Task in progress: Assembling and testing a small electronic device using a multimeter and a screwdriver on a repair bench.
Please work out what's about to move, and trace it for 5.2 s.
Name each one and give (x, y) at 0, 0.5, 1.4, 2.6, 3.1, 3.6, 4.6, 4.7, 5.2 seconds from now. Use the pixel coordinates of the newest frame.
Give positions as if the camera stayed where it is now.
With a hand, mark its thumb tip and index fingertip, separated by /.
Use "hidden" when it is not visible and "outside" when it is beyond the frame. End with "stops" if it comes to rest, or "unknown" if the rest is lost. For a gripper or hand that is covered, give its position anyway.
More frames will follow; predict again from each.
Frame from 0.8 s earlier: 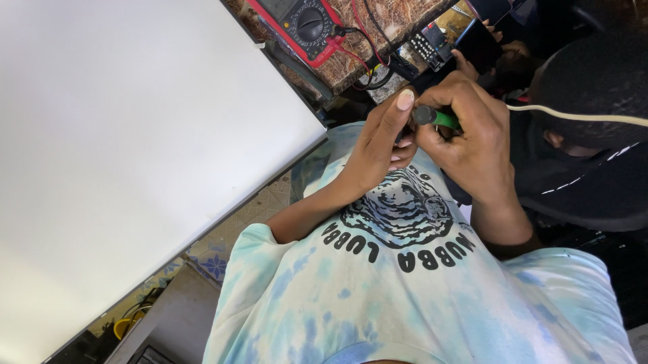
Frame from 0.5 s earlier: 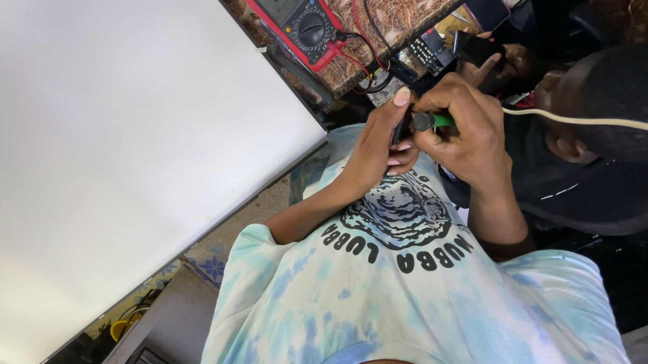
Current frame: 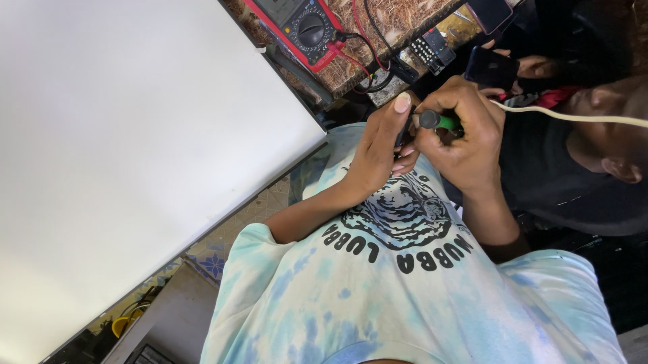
small black electronic device: (404, 129) (403, 128) (378, 118) (372, 117) (395, 108) (403, 116) (418, 112) (418, 114) (412, 115)
green and black screwdriver: (438, 121) (437, 123) (403, 126) hidden (491, 192) (471, 166) stops
left hand: (398, 101)/(423, 138) (397, 96)/(419, 142) (370, 95)/(396, 132) (363, 86)/(381, 123) (384, 79)/(406, 117) (395, 84)/(413, 124) (415, 83)/(424, 122) (414, 85)/(424, 123) (408, 85)/(421, 120)
right hand: (423, 105)/(420, 110) (420, 105)/(415, 109) (398, 111)/(396, 105) unknown

